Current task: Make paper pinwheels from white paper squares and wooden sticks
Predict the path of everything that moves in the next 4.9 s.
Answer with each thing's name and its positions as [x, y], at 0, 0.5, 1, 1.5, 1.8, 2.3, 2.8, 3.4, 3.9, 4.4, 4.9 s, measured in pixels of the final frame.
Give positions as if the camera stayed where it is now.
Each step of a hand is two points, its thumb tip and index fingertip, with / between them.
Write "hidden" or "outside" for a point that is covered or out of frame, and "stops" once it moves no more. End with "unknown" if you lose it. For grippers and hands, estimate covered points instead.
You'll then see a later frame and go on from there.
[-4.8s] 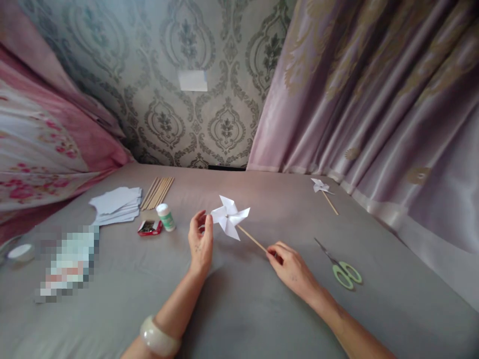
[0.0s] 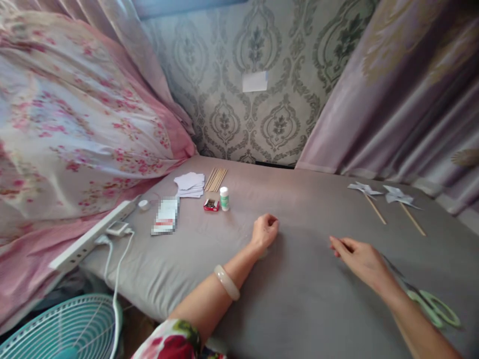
left hand: [279, 223]/[281, 225] [248, 205]/[248, 210] [183, 183]/[184, 184] [189, 189]/[189, 188] [189, 189]/[186, 186] stops
right hand: [332, 239]/[332, 252] [301, 250]/[298, 252] stops

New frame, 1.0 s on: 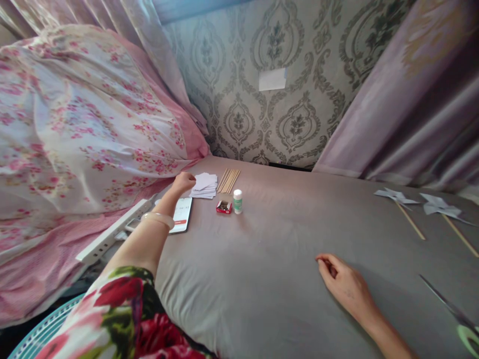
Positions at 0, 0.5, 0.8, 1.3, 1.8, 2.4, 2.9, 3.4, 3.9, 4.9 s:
white paper square: hidden hidden hidden hidden hidden hidden hidden [203, 182] [203, 179] [298, 199]
left hand: [196, 183]/[197, 184] [202, 189]/[201, 188] [201, 189]/[199, 186] [203, 188]/[200, 184] [203, 187]/[200, 183] [205, 190]/[200, 186] [204, 189]/[200, 185] [204, 189]/[200, 185] [203, 187]/[201, 183] [298, 208]/[299, 210]
right hand: [320, 262]/[317, 262] [321, 262]/[318, 262] [320, 262]/[318, 262] [320, 263]/[319, 263] [321, 263]/[319, 263] [320, 263]/[319, 263] [319, 263]/[318, 262] [319, 262]/[317, 261] [319, 261]/[316, 261] [330, 252]/[321, 247]

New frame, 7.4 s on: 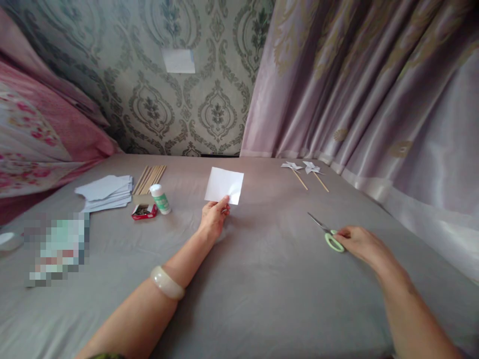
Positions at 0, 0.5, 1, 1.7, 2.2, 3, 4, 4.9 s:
white paper square: [225, 185] [223, 186] [226, 182] [247, 174] [248, 181] [249, 181] [248, 180] [253, 183]
green-handled scissors: [329, 233] [331, 236] [294, 204] [260, 224] stops
left hand: [232, 195]/[225, 202] [232, 195]/[226, 200] [235, 194]/[230, 200] [255, 191]/[247, 195] [254, 197]/[251, 199] [254, 198]/[252, 200] [255, 196]/[250, 201] [259, 199]/[254, 204]
right hand: [332, 234]/[336, 238] [333, 245]/[350, 250] [285, 213]/[297, 221] [262, 225]/[262, 239] [258, 226]/[262, 240] [257, 225]/[265, 239] [251, 229]/[265, 240] [252, 227]/[266, 237]

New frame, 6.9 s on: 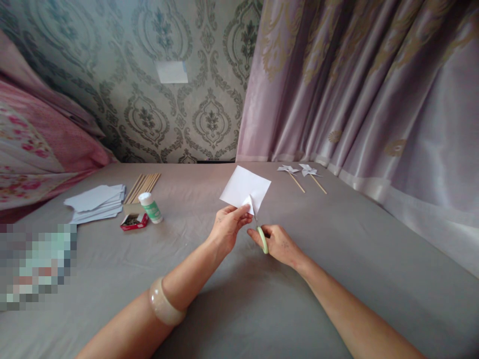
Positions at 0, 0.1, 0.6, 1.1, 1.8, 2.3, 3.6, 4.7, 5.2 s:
white paper square: [245, 190] [245, 191] [246, 193] [247, 193] [245, 191] [245, 191] [257, 208] [243, 188] [239, 182]
green-handled scissors: [258, 227] [258, 227] [259, 228] [259, 228] [258, 228] [258, 229] [285, 206] [279, 209] [258, 232]
right hand: [247, 234]/[263, 244] [247, 234]/[263, 245] [247, 234]/[263, 245] [247, 234]/[261, 246] [247, 236]/[263, 246] [247, 235]/[263, 246] [270, 214]/[275, 218] [266, 212]/[275, 226] [248, 237]/[262, 249]

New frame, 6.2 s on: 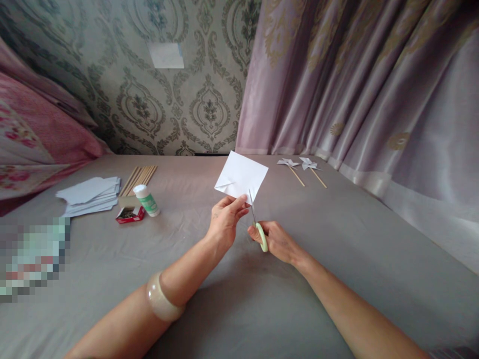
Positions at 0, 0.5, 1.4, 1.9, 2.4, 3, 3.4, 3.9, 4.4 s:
left hand: [249, 196]/[242, 204] [249, 196]/[242, 204] [251, 198]/[245, 206] [255, 201]/[249, 209] [255, 200]/[248, 208] [254, 200]/[247, 208] [254, 200]/[247, 208] [252, 200]/[246, 206] [238, 195]/[233, 199]

